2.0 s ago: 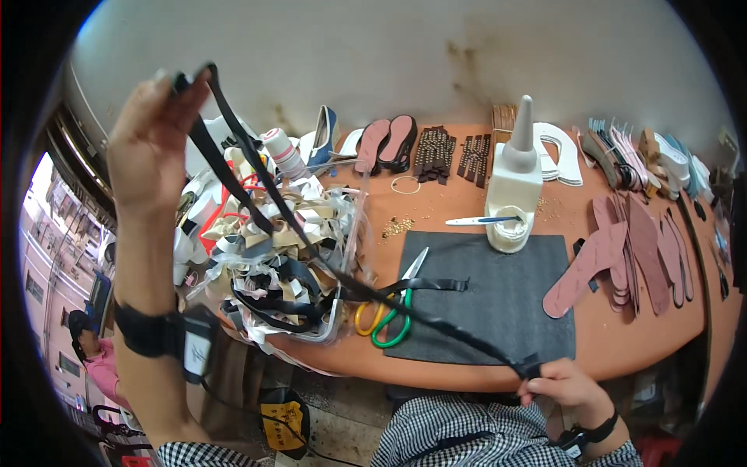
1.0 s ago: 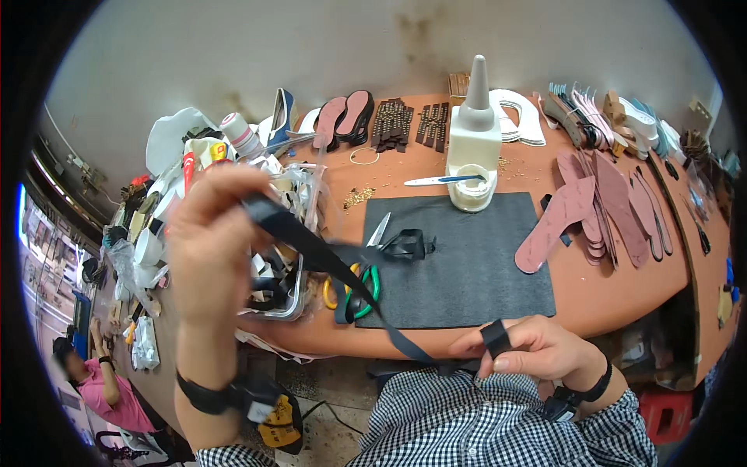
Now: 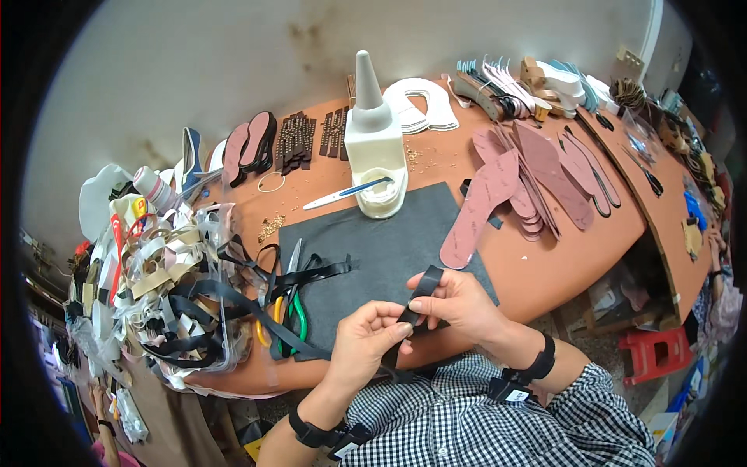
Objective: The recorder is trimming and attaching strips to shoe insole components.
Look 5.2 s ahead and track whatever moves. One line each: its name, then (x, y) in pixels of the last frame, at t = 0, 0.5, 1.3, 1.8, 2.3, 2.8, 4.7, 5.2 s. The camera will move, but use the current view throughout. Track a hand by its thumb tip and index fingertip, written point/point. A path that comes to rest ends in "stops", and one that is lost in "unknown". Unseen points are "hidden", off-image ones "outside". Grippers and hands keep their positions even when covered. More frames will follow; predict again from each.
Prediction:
long black binding strip: (391, 350) (370, 363) (357, 351) (372, 336) (378, 336) (382, 340) (379, 344) (379, 338)
pink pointed insole: (480, 204) (480, 204) (481, 207) (443, 254) (421, 282) (426, 282) (414, 286) (416, 281)
left hand: (405, 324)/(406, 311) (391, 310)/(381, 286) (346, 294)/(340, 284) (353, 253)/(349, 256) (369, 230)/(371, 229) (376, 231)/(381, 230) (378, 243)/(376, 242) (384, 236)/(389, 235)
right hand: (415, 302)/(410, 287) (391, 295)/(386, 297) (484, 200)/(482, 198) (442, 265)/(430, 250) (424, 283)/(409, 274) (430, 287)/(415, 276) (416, 298)/(405, 290) (420, 297)/(411, 287)

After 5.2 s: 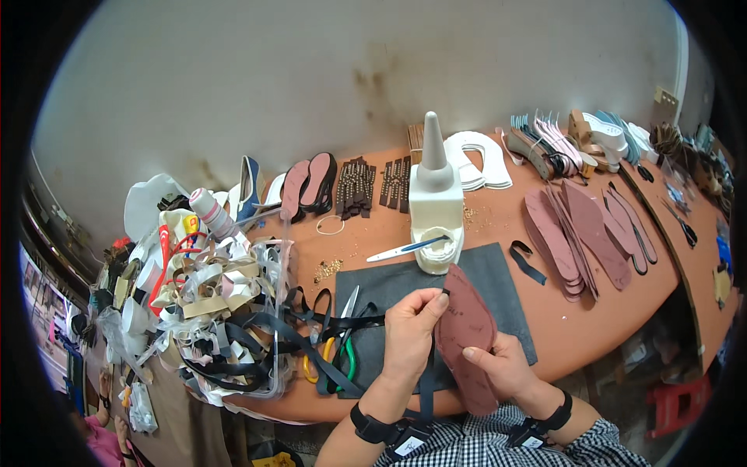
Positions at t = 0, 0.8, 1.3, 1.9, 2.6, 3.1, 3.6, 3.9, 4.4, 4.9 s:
long black binding strip: (427, 385) (440, 374) (448, 342) (445, 346) (433, 381) (432, 390) (429, 388) (428, 391) (464, 336) (469, 336)
pink pointed insole: (467, 336) (480, 331) (492, 335) (486, 333) (476, 339) (480, 343) (478, 343) (476, 347) (490, 336) (490, 341)
left hand: (444, 295)/(448, 294) (450, 286)/(461, 281) (461, 311)/(461, 301) (460, 314)/(462, 310) (456, 318)/(453, 325) (465, 326)/(460, 326) (475, 312)/(470, 315) (476, 310)/(471, 314) (467, 316)/(475, 316) (466, 328)/(471, 324)
right hand: (469, 351)/(460, 341) (485, 321)/(477, 305) (497, 317)/(490, 298) (496, 314)/(488, 293) (489, 318)/(480, 303) (487, 301)/(486, 293) (493, 294)/(489, 296) (492, 293)/(490, 293) (517, 270)/(513, 272) (527, 269)/(519, 270)

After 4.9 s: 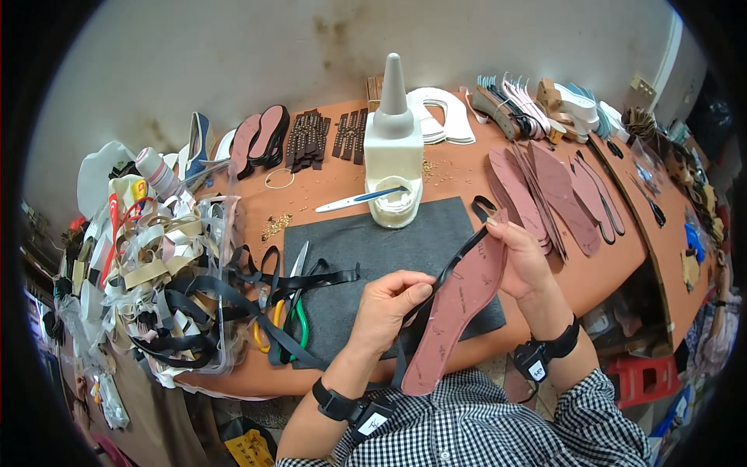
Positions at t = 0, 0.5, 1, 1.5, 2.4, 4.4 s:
long black binding strip: (432, 294) (426, 317) (434, 284) (431, 285) (430, 303) (448, 302)
pink pointed insole: (455, 300) (461, 298) (457, 294) (451, 299) (459, 285) (485, 279)
left hand: (428, 285)/(434, 280) (437, 296)/(436, 289) (432, 297)/(430, 297) (427, 293)/(426, 300) (433, 259)/(431, 269) (436, 315)/(436, 305)
right hand: (495, 222)/(486, 223) (498, 219)/(491, 216) (497, 218)/(490, 213) (487, 221)/(477, 218) (441, 305)/(433, 278) (482, 261)/(467, 263)

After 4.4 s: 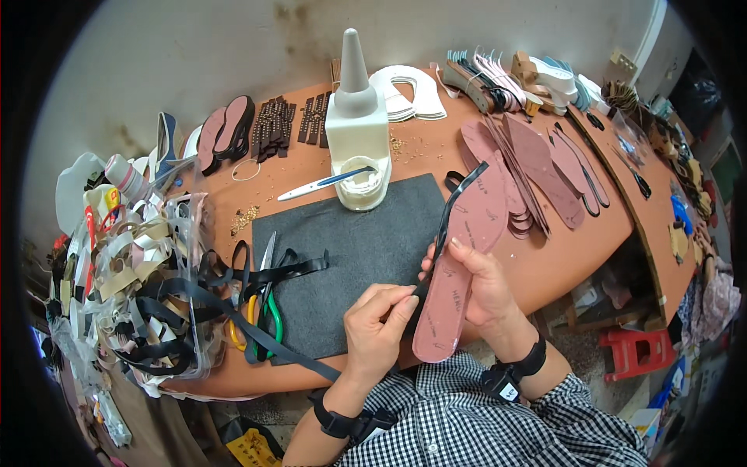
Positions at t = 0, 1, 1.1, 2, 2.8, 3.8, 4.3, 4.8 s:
long black binding strip: (423, 286) (422, 285) (422, 286) (424, 285) (408, 301) (432, 303) (438, 297) (438, 292)
pink pointed insole: (461, 259) (456, 253) (457, 253) (456, 249) (443, 256) (483, 241) (488, 245) (499, 240)
left hand: (411, 301)/(411, 290) (412, 298)/(415, 295) (414, 299)/(417, 295) (420, 298)/(415, 302) (411, 261)/(411, 270) (418, 285)/(431, 287) (426, 303)/(431, 295) (427, 300)/(430, 296)
right hand: (456, 240)/(441, 243) (451, 237)/(438, 241) (451, 237)/(440, 241) (431, 264)/(430, 258) (422, 273)/(419, 261) (459, 248)/(466, 243) (470, 243)/(468, 242) (477, 237)/(472, 237)

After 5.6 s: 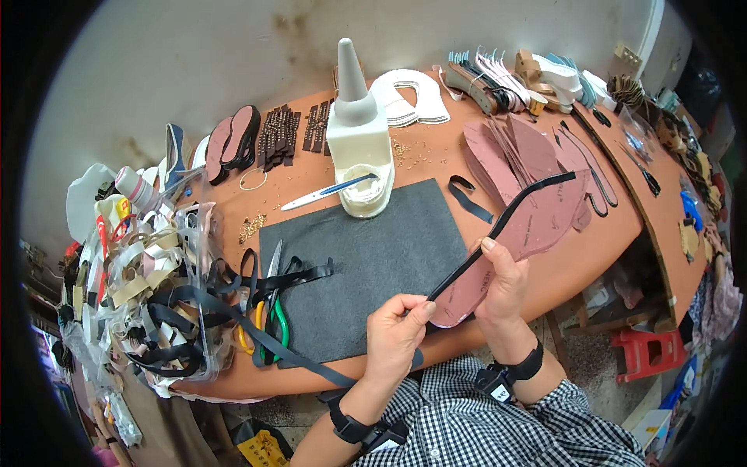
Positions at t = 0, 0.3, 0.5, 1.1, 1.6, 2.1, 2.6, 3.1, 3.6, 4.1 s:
long black binding strip: (434, 294) (398, 276) (383, 278) (378, 305) (382, 306) (363, 354) (348, 336) (350, 339) (342, 317) (351, 327)
pink pointed insole: (516, 243) (473, 239) (450, 268) (455, 321) (454, 334) (458, 334) (421, 303) (418, 310) (415, 308) (413, 303)
left hand: (429, 303)/(430, 301) (392, 285)/(391, 286) (376, 283)/(372, 284) (381, 284)/(388, 280) (376, 294)/(384, 292) (387, 281)/(391, 278) (378, 227)/(384, 230) (376, 235)/(382, 236) (361, 233)/(367, 237) (370, 236)/(373, 238)
right hand: (488, 242)/(486, 241) (461, 267)/(448, 264) (459, 328)/(452, 305) (431, 311)/(431, 303) (431, 312)/(435, 308) (428, 291)/(427, 295) (407, 232)/(400, 239) (407, 223)/(402, 225) (403, 229)/(396, 229) (406, 220)/(401, 221)

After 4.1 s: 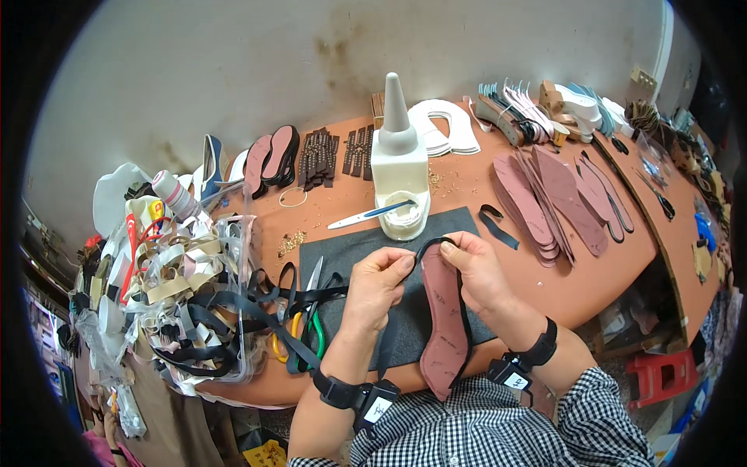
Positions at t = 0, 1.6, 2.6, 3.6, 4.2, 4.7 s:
long black binding strip: (388, 339) (390, 345) (408, 323) (416, 315) (399, 337) (414, 319)
pink pointed insole: (446, 319) (429, 319) stops
right hand: (443, 244)/(438, 244) (441, 232)/(435, 244) (444, 232)/(438, 243) (444, 235)/(438, 246) (430, 260)/(424, 268) (432, 260)/(431, 265)

